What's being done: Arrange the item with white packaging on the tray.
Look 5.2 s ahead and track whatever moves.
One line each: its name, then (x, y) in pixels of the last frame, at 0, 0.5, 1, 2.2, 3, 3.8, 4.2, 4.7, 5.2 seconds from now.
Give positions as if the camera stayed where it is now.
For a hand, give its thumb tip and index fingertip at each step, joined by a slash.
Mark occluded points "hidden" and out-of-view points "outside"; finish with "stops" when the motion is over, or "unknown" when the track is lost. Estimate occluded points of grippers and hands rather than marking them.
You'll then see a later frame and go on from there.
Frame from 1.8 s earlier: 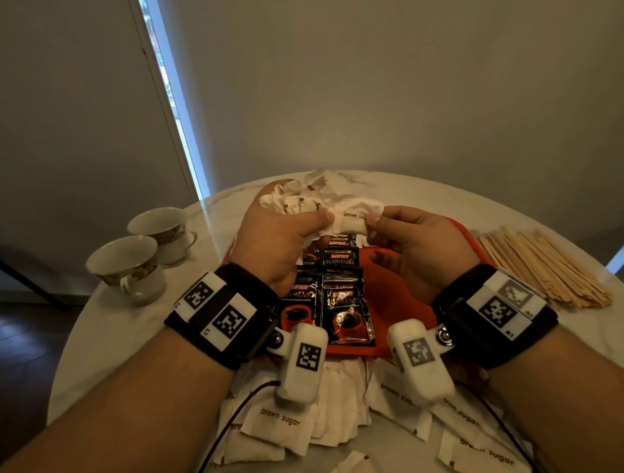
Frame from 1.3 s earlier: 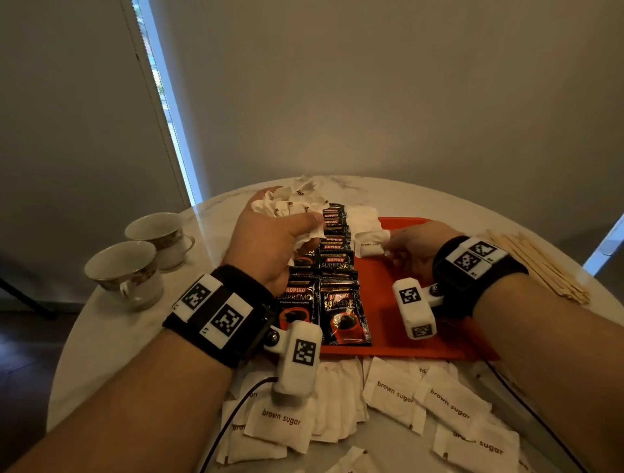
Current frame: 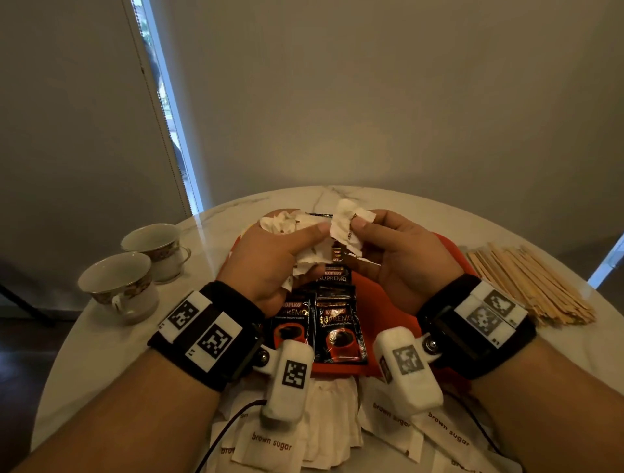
bunch of white sugar packets: (295, 229) (303, 229) (299, 236) (283, 227) (287, 223) (283, 225) (306, 246) (326, 263) (292, 227)
white brown sugar packet: (349, 224) (351, 229) (349, 241) hidden hidden hidden hidden hidden hidden
white brown sugar packet: hidden (327, 278) (318, 277) (313, 261) (336, 237) (370, 270) (365, 272) stops
left hand: (328, 224)/(320, 222) (337, 261)/(327, 238) (327, 261)/(322, 232) (318, 239)/(306, 223) (323, 245)/(307, 218) (317, 240)/(303, 222) (319, 251)/(325, 230) (335, 279)/(352, 241) (330, 243)/(319, 219)
right hand: (353, 224)/(353, 222) (338, 246)/(335, 236) (359, 241)/(356, 235) (353, 239)/(352, 254) (346, 245)/(344, 240) (384, 266)/(388, 266) (367, 259)/(364, 263) (356, 223)/(354, 226) (338, 242)/(340, 229)

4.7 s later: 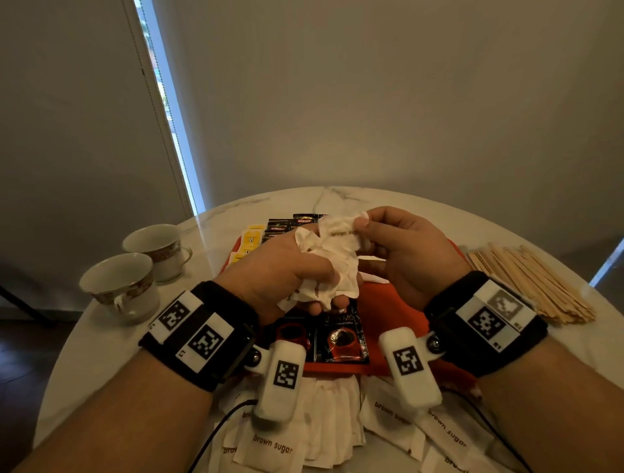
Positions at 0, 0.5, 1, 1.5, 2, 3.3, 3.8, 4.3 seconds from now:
bunch of white sugar packets: (327, 263) (293, 227) (290, 236) (293, 238) (311, 252) (299, 245) (292, 245) (291, 243)
white brown sugar packet: (342, 228) (340, 229) (361, 248) (371, 274) (367, 280) (367, 280) hidden hidden
white brown sugar packet: hidden hidden hidden hidden hidden (338, 241) (373, 271) (373, 283)
left hand: (336, 279)/(352, 241) (331, 243)/(319, 219) (318, 227)/(316, 223) (318, 229)/(316, 224) (318, 245)/(324, 228) (325, 229)/(322, 228) (316, 229)/(314, 227) (314, 226)/(313, 224)
right hand: (356, 223)/(355, 226) (339, 242)/(341, 229) (369, 245)/(372, 242) (389, 274)/(386, 273) (372, 250)/(372, 252) (346, 250)/(345, 243) (393, 265)/(388, 263) (387, 273)/(385, 273)

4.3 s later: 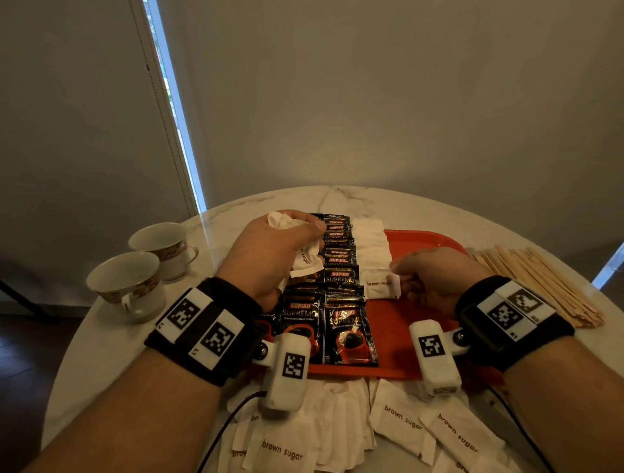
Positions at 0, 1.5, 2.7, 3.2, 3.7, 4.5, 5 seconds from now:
bunch of white sugar packets: (300, 244) (310, 237) (303, 246) (314, 257) (322, 261) (322, 269) (311, 269)
white brown sugar packet: hidden (355, 254) (384, 293) (382, 299) (382, 299) (382, 299) hidden
white brown sugar packet: hidden hidden hidden hidden (356, 277) (377, 271) (385, 305)
left hand: (323, 227)/(323, 225) (344, 248)/(333, 230) (327, 228)/(323, 226) (322, 245)/(328, 230) (367, 259)/(348, 254) (359, 267)/(356, 260) (339, 252)/(332, 246)
right hand: (395, 275)/(393, 274) (361, 240)/(367, 234) (399, 284)/(398, 287) (389, 268)/(389, 270) (368, 262)/(365, 268) (389, 264)/(386, 260) (400, 299)/(390, 291)

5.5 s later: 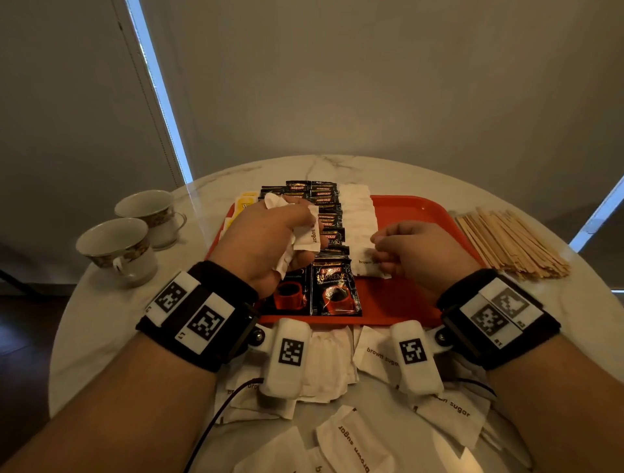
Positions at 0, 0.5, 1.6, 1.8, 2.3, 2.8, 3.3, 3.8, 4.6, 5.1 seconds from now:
bunch of white sugar packets: (297, 232) (293, 229) (302, 222) (293, 220) (290, 221) (294, 239) (312, 209) (311, 233) (314, 245) (297, 237)
white brown sugar packet: hidden (333, 239) (362, 221) (376, 257) (373, 272) (374, 279) (374, 279) (374, 279) (374, 279) hidden
white brown sugar packet: hidden hidden hidden hidden hidden hidden (339, 220) (353, 207) (360, 238) (375, 280)
left hand: (310, 217)/(311, 204) (334, 214)/(330, 216) (340, 223)/(335, 217) (329, 221)/(325, 212) (324, 216)/(321, 210) (296, 221)/(313, 208) (339, 244)/(342, 214) (322, 225)/(319, 215) (346, 223)/(345, 222) (322, 206)/(317, 208)
right hand: (379, 243)/(374, 243) (332, 247)/(334, 251) (374, 226)/(374, 218) (391, 255)/(387, 251) (388, 259)/(384, 250) (367, 242)/(367, 248) (333, 244)/(340, 237) (370, 207)/(361, 208) (372, 244)/(368, 237) (390, 277)/(383, 272)

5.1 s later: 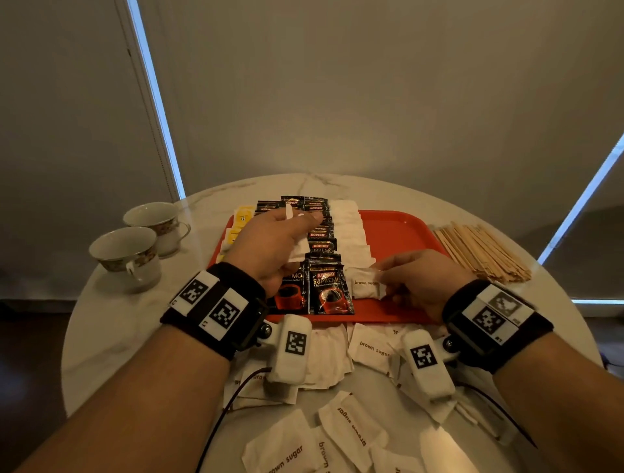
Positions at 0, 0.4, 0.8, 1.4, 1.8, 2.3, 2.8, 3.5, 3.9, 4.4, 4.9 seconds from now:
bunch of white sugar packets: (297, 244) (304, 244) (312, 231) (293, 224) (302, 269) (294, 255) (294, 255) (300, 225) (300, 258) hidden hidden
white brown sugar packet: hidden hidden (331, 245) (332, 233) (337, 228) (374, 285) (367, 291) (367, 291) (367, 291) hidden hidden
white brown sugar packet: hidden hidden hidden hidden hidden hidden hidden (332, 232) (329, 241) (371, 300) (367, 299)
left hand: (320, 216)/(315, 219) (309, 232)/(305, 230) (325, 244)/(325, 218) (305, 242)/(312, 218) (334, 231)/(336, 234) (317, 216)/(312, 227) (316, 220)/(315, 224) (324, 237)/(313, 217) (326, 224)/(327, 223) (318, 224)/(318, 224) (317, 222)/(316, 222)
right hand: (379, 281)/(373, 276) (365, 275)/(361, 279) (330, 244)/(338, 247) (341, 231)/(341, 231) (338, 227)/(337, 228) (378, 276)/(371, 275) (375, 265)/(369, 260) (328, 242)/(330, 245) (334, 229)/(332, 232) (377, 288)/(372, 288) (363, 271)/(356, 276)

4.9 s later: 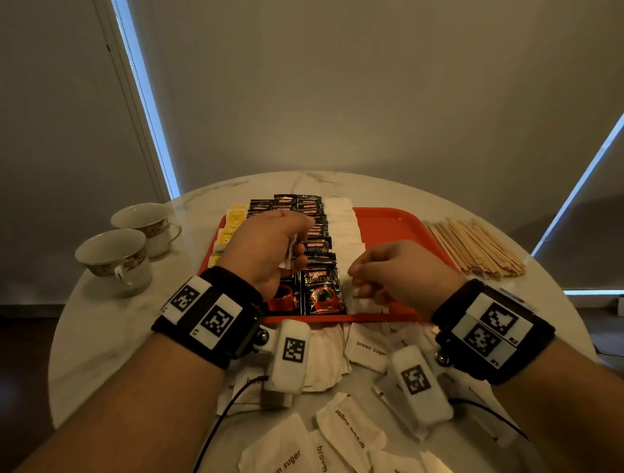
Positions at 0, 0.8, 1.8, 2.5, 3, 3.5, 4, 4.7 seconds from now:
white brown sugar packet: (290, 253) (287, 249) (310, 236) (314, 213) (347, 210) (366, 208) (362, 207) (392, 230)
handful of white sugar packets: (253, 392) (253, 392) (253, 392) (253, 392) (253, 392) (253, 392) (253, 392) (263, 375)
handful of white sugar packets: (326, 358) (326, 358) (326, 358) (326, 358) (326, 358) (326, 358) (326, 358) (310, 361)
left hand: (311, 221)/(310, 221) (303, 226)/(305, 219) (300, 224)/(303, 215) (305, 224)/(307, 201) (280, 211)/(278, 191) (268, 210)/(266, 191) (266, 195)/(265, 186) (276, 446)/(271, 351)
right hand: (358, 270)/(351, 275) (389, 224)/(382, 233) (345, 183)/(338, 198) (320, 224)/(318, 218) unknown

